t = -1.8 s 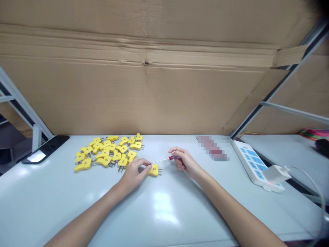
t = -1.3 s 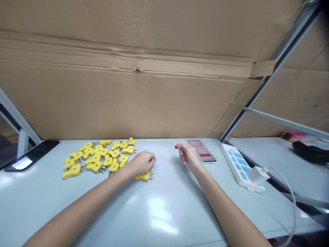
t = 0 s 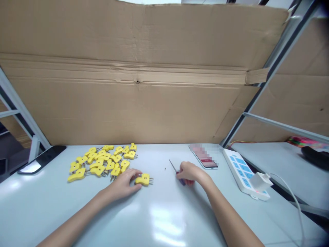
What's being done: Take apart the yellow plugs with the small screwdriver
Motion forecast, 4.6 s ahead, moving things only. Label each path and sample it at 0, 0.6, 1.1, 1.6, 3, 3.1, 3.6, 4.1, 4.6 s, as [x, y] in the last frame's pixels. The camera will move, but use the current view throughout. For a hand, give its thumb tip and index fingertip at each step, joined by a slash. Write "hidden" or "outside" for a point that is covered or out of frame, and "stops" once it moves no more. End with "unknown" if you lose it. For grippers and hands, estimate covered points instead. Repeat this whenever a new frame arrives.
small screwdriver with red and blue handle: [178, 174] [171, 175] stops
yellow plug cover half: hidden hidden hidden hidden [135, 174] [135, 174] [135, 174] [140, 175] [155, 156]
left hand: [140, 184]/[142, 176] [137, 183]/[139, 180] [136, 183]/[138, 182] [136, 183]/[138, 181] [136, 175]/[140, 174] [135, 174]/[139, 172] [134, 174]/[138, 171] [140, 175]/[142, 171] [142, 179]/[142, 175]
right hand: [179, 178]/[181, 176] [162, 164]/[161, 162] [144, 186]/[143, 178] [143, 187]/[144, 179] [143, 176]/[140, 172] [144, 177]/[141, 172] [144, 180]/[148, 177] [147, 174]/[145, 168] [159, 157]/[156, 153]

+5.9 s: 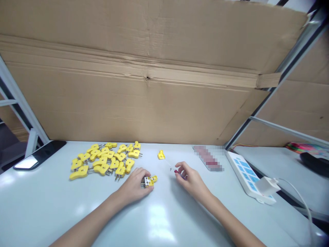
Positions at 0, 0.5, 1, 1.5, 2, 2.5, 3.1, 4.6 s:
small screwdriver with red and blue handle: [177, 172] [165, 158] [166, 161] [164, 162] [157, 164] [158, 166] stops
right hand: [177, 173]/[174, 170] [168, 155]/[168, 155] [170, 155]/[170, 157] [168, 156]/[167, 157] [158, 165]/[157, 159] [156, 161]/[155, 157] [158, 163]/[157, 157] [161, 162]/[162, 151]

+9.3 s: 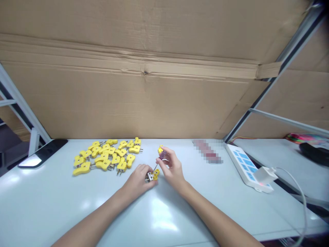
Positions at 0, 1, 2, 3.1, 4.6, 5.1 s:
right hand: [159, 159]/[160, 149] [154, 157]/[150, 150] [155, 157]/[154, 148] [158, 159]/[157, 151] [156, 160]/[158, 151] [161, 157]/[160, 147]

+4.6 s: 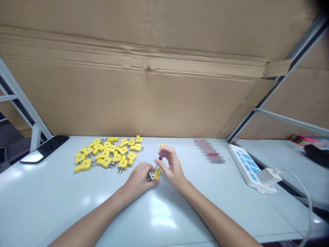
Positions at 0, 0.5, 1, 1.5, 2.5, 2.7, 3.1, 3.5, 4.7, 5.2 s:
right hand: [158, 159]/[160, 149] [162, 156]/[162, 145] [161, 156]/[162, 148] [159, 158]/[161, 148] [162, 156]/[162, 143] [162, 157]/[162, 145] [163, 156]/[163, 144] [161, 156]/[162, 148] stops

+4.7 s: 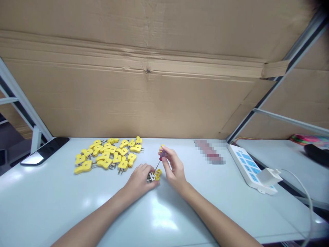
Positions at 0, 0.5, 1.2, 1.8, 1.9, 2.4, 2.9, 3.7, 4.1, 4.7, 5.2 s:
small screwdriver with red and blue handle: [161, 158] [162, 159] [182, 164] stops
left hand: [157, 180]/[155, 176] [157, 180]/[155, 176] [157, 181]/[156, 175] [156, 181]/[155, 176] [156, 181]/[155, 175] [154, 178]/[153, 173] [154, 178]/[153, 173] [154, 178]/[153, 173] [154, 178]/[153, 173] [154, 180]/[154, 171] [152, 168]/[153, 172]
right hand: [164, 158]/[161, 148] [163, 158]/[162, 149] [179, 157]/[176, 154] [177, 158]/[177, 155] [178, 157]/[177, 153] [155, 171]/[156, 171] [158, 169]/[155, 171] [158, 170]/[156, 172] [158, 170]/[156, 172] [159, 165]/[157, 168] [156, 166]/[155, 169]

